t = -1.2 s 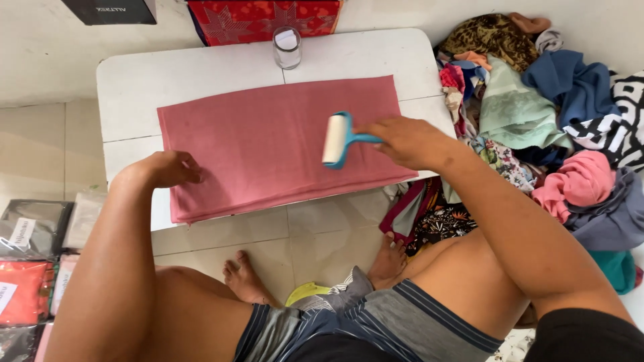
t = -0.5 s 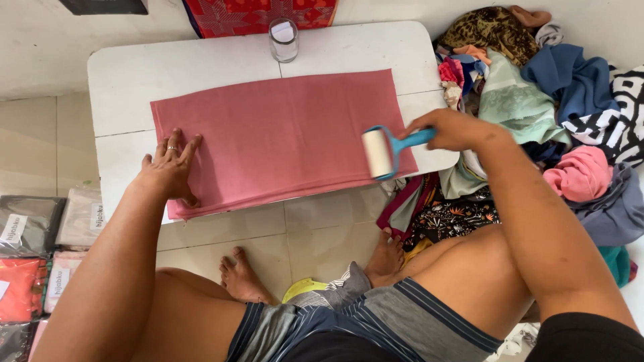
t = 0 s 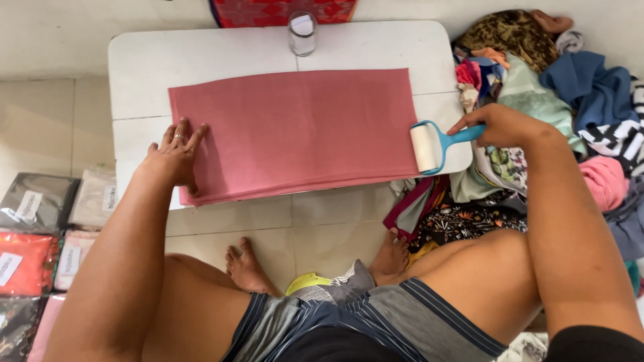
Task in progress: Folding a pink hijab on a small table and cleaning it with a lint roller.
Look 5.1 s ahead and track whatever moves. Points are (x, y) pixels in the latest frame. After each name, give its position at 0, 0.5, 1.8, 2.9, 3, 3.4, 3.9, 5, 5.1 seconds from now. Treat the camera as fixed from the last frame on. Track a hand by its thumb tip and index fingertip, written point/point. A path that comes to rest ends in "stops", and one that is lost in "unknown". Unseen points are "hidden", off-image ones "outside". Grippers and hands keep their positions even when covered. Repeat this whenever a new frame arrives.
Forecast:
lint roller with blue handle: (433, 147) (316, 154) (339, 118) (283, 100) (257, 102) (199, 104) (384, 88) (406, 139) (403, 125)
left hand: (193, 196)/(203, 123) (211, 141)/(201, 109) (196, 138)/(201, 127) (186, 106)/(186, 103) (185, 105)/(184, 102) (188, 116)/(178, 81) (204, 127)/(195, 114) (211, 128)/(204, 112) (211, 129)/(204, 113)
right hand: (478, 143)/(449, 137) (353, 152)/(332, 144) (369, 111)/(351, 105) (314, 92)/(294, 86) (286, 94)/(266, 89) (231, 100)/(203, 92) (417, 82)/(394, 73) (421, 137)/(425, 136) (418, 127)/(422, 126)

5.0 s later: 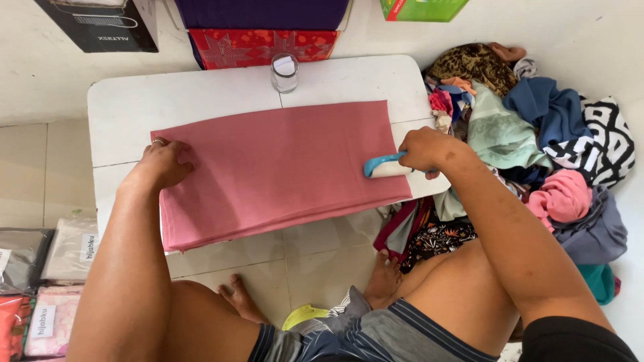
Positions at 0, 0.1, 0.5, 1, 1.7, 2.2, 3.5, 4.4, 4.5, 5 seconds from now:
lint roller with blue handle: (387, 166) (384, 152) (396, 194) (310, 188) (378, 167) (219, 212) (211, 174) (371, 131) (384, 129) (255, 140)
left hand: (194, 166)/(186, 150) (195, 167)/(186, 151) (188, 179)/(187, 183) (192, 192)/(187, 187) (178, 188)/(191, 189) (188, 158)/(186, 145) (162, 151)/(149, 136) (167, 184)/(164, 166) (167, 184)/(163, 166) (160, 162)/(145, 151)
right hand: (402, 164)/(405, 162) (398, 155)/(401, 152) (412, 183)/(412, 191) (343, 188)/(326, 176) (416, 169)/(395, 157) (242, 212)/(226, 202) (240, 169)/(219, 161) (404, 129)/(385, 117) (419, 129)/(401, 120) (286, 135)/(266, 127)

